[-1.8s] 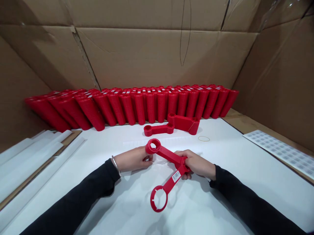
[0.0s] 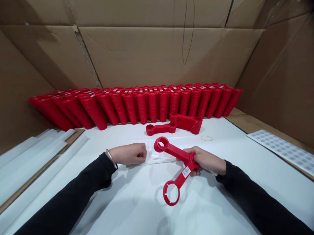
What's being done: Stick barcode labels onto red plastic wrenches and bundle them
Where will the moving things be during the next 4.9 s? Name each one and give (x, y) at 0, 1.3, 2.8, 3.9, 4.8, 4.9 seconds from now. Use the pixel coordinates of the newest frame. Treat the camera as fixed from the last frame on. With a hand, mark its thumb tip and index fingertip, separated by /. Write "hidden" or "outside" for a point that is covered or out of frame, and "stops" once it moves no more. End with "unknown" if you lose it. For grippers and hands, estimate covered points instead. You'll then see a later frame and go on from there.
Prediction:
left hand: (142, 160)/(141, 163) (136, 161)/(135, 164) (130, 157)/(128, 160) (154, 160)/(152, 163) (161, 159)/(161, 156) (162, 159)/(162, 157)

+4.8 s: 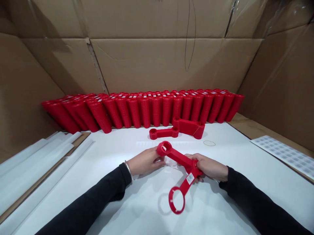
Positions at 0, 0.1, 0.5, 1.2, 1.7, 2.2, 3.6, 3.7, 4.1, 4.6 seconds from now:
bunch of red plastic wrenches: (184, 164) (184, 166) (184, 162) (216, 135) (172, 149) (169, 148) (171, 152) stops
barcode label sheet: (172, 159) (172, 161) (172, 160) (161, 166) (166, 170) (162, 160) (164, 163) stops
left hand: (165, 163)/(164, 160) (166, 163)/(166, 161) (166, 158)/(163, 160) (155, 165)/(162, 147) (155, 161)/(158, 149) (162, 156)/(162, 146) (174, 141)/(171, 145) (174, 142)/(171, 145) (173, 142)/(170, 146) (167, 139)/(162, 132)
right hand: (195, 171)/(179, 166) (196, 172)/(179, 167) (196, 171)/(178, 164) (210, 144)/(190, 135) (182, 158)/(170, 152) (179, 153)/(167, 147) (182, 152)/(172, 149) (182, 152)/(173, 150) (182, 153)/(172, 150) (181, 155)/(169, 150)

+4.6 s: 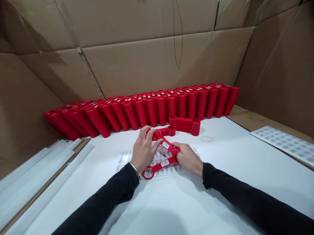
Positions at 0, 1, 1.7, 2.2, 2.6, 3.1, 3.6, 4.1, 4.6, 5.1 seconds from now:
left hand: (161, 139)/(156, 132) (153, 150)/(156, 150) (166, 144)/(162, 148) (166, 144)/(162, 148) (166, 144)/(162, 148) (168, 147)/(161, 144) (156, 136)/(158, 131) (151, 141)/(153, 142) (148, 153)/(151, 155) (149, 154)/(151, 154)

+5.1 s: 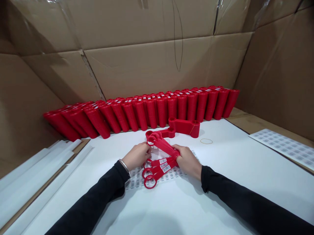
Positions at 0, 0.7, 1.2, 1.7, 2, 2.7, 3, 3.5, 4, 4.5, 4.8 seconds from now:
left hand: (148, 156)/(150, 155) (165, 148)/(162, 153) (164, 145)/(162, 151) (164, 146)/(160, 148) (156, 138)/(155, 131) (153, 141)/(151, 141) (149, 146)/(148, 148) (143, 156)/(146, 155) (143, 156)/(145, 156) (149, 152)/(144, 154) (164, 154)/(158, 155)
right hand: (178, 158)/(169, 154) (177, 157)/(166, 149) (176, 156)/(165, 147) (176, 158)/(164, 150) (175, 158)/(164, 149) (178, 156)/(167, 147) (178, 156)/(167, 147) (176, 161)/(164, 152) stops

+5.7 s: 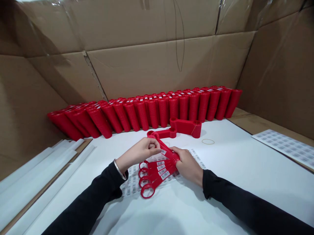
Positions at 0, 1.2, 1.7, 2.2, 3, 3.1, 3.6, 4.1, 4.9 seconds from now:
barcode label sheet: (156, 173) (156, 173) (156, 173) (156, 172) (159, 167) stops
left hand: (164, 151)/(158, 154) (153, 136)/(154, 132) (154, 141)/(152, 144) (140, 154)/(143, 153) (150, 145)/(147, 147) (157, 145)/(153, 148) (163, 149)/(160, 152) (164, 148)/(161, 152) (155, 135)/(151, 132)
right hand: (177, 162)/(164, 153) (175, 160)/(165, 154) (178, 158)/(166, 146) (176, 164)/(163, 155) (179, 162)/(166, 152) (178, 162)/(166, 152) (176, 162)/(164, 152) stops

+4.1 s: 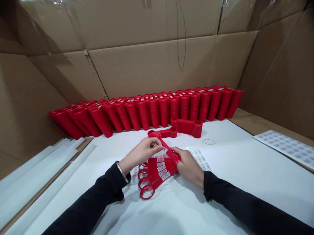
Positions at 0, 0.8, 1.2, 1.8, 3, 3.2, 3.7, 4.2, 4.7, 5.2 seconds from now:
left hand: (164, 147)/(161, 151) (155, 135)/(152, 132) (150, 142)/(151, 141) (144, 154)/(147, 153) (164, 149)/(159, 153) (165, 148)/(162, 152) (164, 148)/(160, 150) (156, 138)/(157, 134) (155, 144)/(150, 148) (140, 154)/(142, 154)

